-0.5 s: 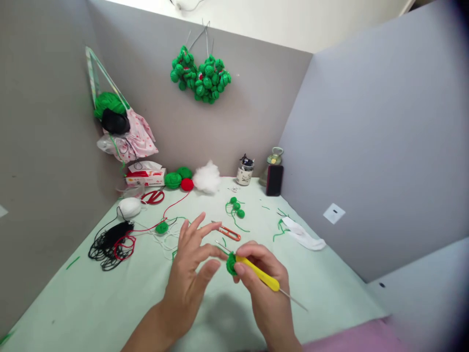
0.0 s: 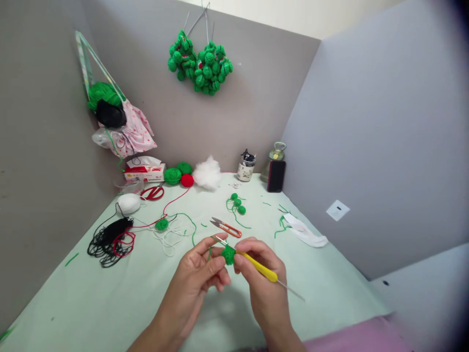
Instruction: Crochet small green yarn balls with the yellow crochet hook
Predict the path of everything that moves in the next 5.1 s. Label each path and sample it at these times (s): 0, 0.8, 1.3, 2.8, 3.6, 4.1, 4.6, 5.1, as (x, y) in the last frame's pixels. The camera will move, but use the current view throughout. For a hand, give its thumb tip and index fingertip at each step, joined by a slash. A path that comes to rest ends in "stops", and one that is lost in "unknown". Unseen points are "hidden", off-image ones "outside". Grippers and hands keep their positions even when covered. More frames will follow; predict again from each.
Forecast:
yellow crochet hook: (260, 268) (256, 257) (256, 244) (258, 249) (238, 308) (262, 283) (260, 263) (267, 277)
small green crochet piece: (229, 255) (226, 250) (225, 249) (227, 262) (225, 265) (227, 264) (229, 267) (222, 263)
left hand: (231, 252)/(228, 237) (225, 240)/(226, 236) (226, 242)/(221, 228) (227, 257)/(225, 240) (227, 259)/(223, 240) (229, 260)/(226, 241) (228, 261)/(230, 245) (225, 261)/(223, 245)
right hand: (233, 255)/(236, 253) (228, 247)/(231, 248) (238, 242)/(233, 243) (247, 248)/(238, 253) (232, 278)/(217, 269) (235, 269)/(224, 261) (241, 258)/(233, 259) (244, 269)/(231, 265)

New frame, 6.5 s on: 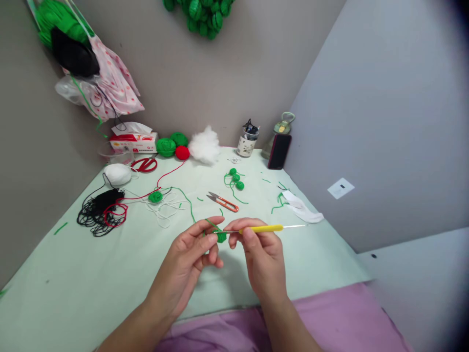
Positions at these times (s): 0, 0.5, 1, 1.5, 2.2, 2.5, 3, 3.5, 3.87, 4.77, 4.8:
yellow crochet hook: (262, 229) (267, 259) (264, 235) (269, 231) (269, 254) (264, 271) (266, 277) (260, 281) (247, 300) (259, 299) (266, 292)
small green crochet piece: (221, 237) (219, 238) (222, 240) (219, 236) (217, 239) (218, 239) (219, 240) (215, 237) (210, 233) (209, 240) (210, 242)
left hand: (220, 231)/(224, 220) (224, 235)/(221, 217) (225, 236)/(226, 218) (220, 232)/(222, 219) (222, 236)/(218, 218) (222, 235)/(212, 208) (224, 237)/(217, 212) (218, 231)/(213, 212) (215, 229)/(209, 209) (215, 231)/(213, 215) (215, 231)/(214, 217)
right hand: (244, 227)/(233, 229) (238, 247)/(223, 241) (243, 230)/(232, 231) (248, 230)/(237, 232) (241, 246)/(227, 240) (235, 250)/(221, 244) (235, 250)/(221, 244) (233, 253)/(218, 245) (224, 262)/(209, 250) (228, 267)/(210, 259) (231, 264)/(215, 257)

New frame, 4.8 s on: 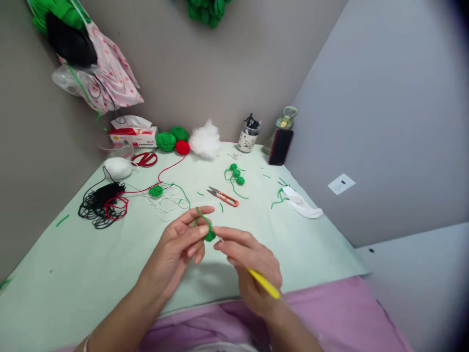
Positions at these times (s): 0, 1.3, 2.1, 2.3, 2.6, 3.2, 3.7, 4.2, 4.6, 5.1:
yellow crochet hook: (264, 283) (245, 288) (268, 250) (263, 235) (266, 224) (242, 280) (251, 267) (266, 228) (270, 257) (265, 239)
small green crochet piece: (210, 235) (219, 235) (222, 233) (225, 235) (222, 237) (223, 232) (224, 234) (225, 235) (218, 235) (224, 236)
left hand: (215, 224)/(214, 210) (224, 231)/(219, 209) (225, 226)/(226, 215) (226, 230)/(225, 213) (225, 233)/(225, 216) (227, 230)/(226, 213) (228, 228)/(226, 210) (228, 233)/(228, 214) (224, 232)/(220, 211) (227, 231)/(226, 212)
right hand: (231, 256)/(214, 249) (230, 249)/(214, 242) (241, 237)/(230, 233) (243, 229)/(232, 230) (251, 224)/(237, 227) (231, 246)/(217, 238) (234, 239)/(222, 231) (245, 226)/(233, 228) (240, 245)/(227, 238) (241, 232)/(230, 232)

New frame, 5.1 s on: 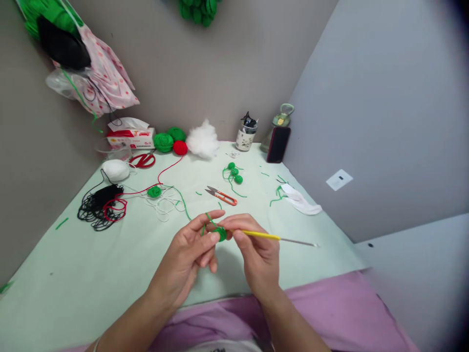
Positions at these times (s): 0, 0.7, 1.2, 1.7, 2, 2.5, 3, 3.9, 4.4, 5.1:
yellow crochet hook: (260, 235) (263, 224) (258, 259) (260, 232) (266, 239) (261, 217) (269, 240) (238, 270) (262, 228) (260, 221)
right hand: (237, 228)/(226, 229) (241, 221)/(230, 222) (231, 243)/(216, 236) (236, 227)/(224, 227) (240, 230)/(227, 226) (247, 218)/(233, 225) (242, 236)/(229, 232) (229, 238)/(215, 230) (239, 224)/(228, 226) (243, 220)/(233, 223)

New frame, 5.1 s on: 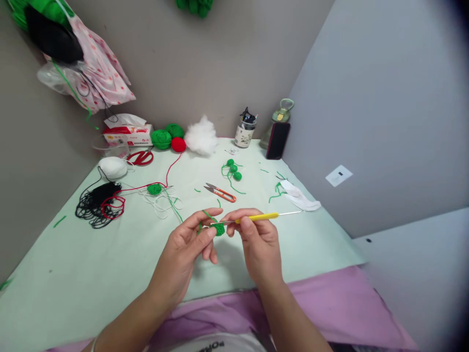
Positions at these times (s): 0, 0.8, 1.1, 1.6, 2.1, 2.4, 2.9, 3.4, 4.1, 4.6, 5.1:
yellow crochet hook: (259, 217) (264, 234) (263, 240) (242, 260) (258, 214) (264, 223) (259, 219) (265, 229) (261, 222) (264, 231) (263, 235)
small green crochet piece: (218, 229) (214, 227) (215, 227) (217, 228) (218, 230) (215, 230) (217, 228) (210, 223) (216, 227) (217, 229) (219, 230)
left hand: (220, 225)/(222, 212) (219, 227)/(215, 209) (219, 223)/(219, 205) (220, 224)/(221, 210) (221, 228)/(221, 211) (218, 229)/(218, 210) (218, 225)/(217, 206) (216, 221)/(217, 208) (220, 224)/(218, 207) (222, 226)/(218, 207) (223, 229)/(210, 199)
right hand: (241, 217)/(231, 219) (238, 230)/(224, 228) (235, 230)/(222, 226) (229, 232)/(216, 226) (243, 214)/(231, 219) (243, 223)/(229, 226) (241, 219)/(229, 221) (237, 224)/(226, 221) (242, 219)/(232, 220) (240, 226)/(227, 228) (237, 229)/(225, 227)

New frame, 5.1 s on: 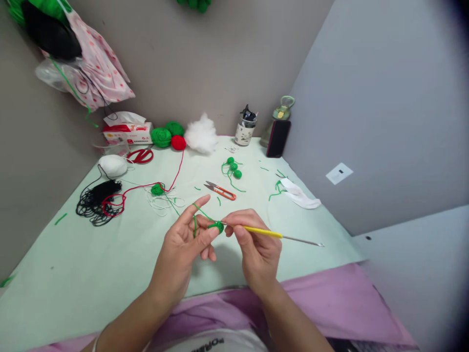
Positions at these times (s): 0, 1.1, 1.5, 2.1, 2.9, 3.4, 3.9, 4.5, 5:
yellow crochet hook: (262, 232) (235, 269) (262, 215) (262, 213) (267, 219) (265, 228) (256, 214) (257, 208) (230, 270)
left hand: (223, 226)/(209, 196) (225, 227)/(217, 201) (220, 226)/(220, 203) (218, 225)/(220, 209) (218, 221)/(220, 206) (219, 220)/(220, 208) (218, 221)/(222, 208) (218, 223)/(221, 209) (220, 224)/(214, 198)
right hand: (236, 226)/(225, 224) (224, 234)/(212, 225) (246, 214)/(236, 218) (248, 213)/(236, 219) (245, 219)/(231, 219) (239, 222)/(228, 218) (240, 212)/(231, 215) (247, 207)/(236, 216) (225, 237)/(210, 232)

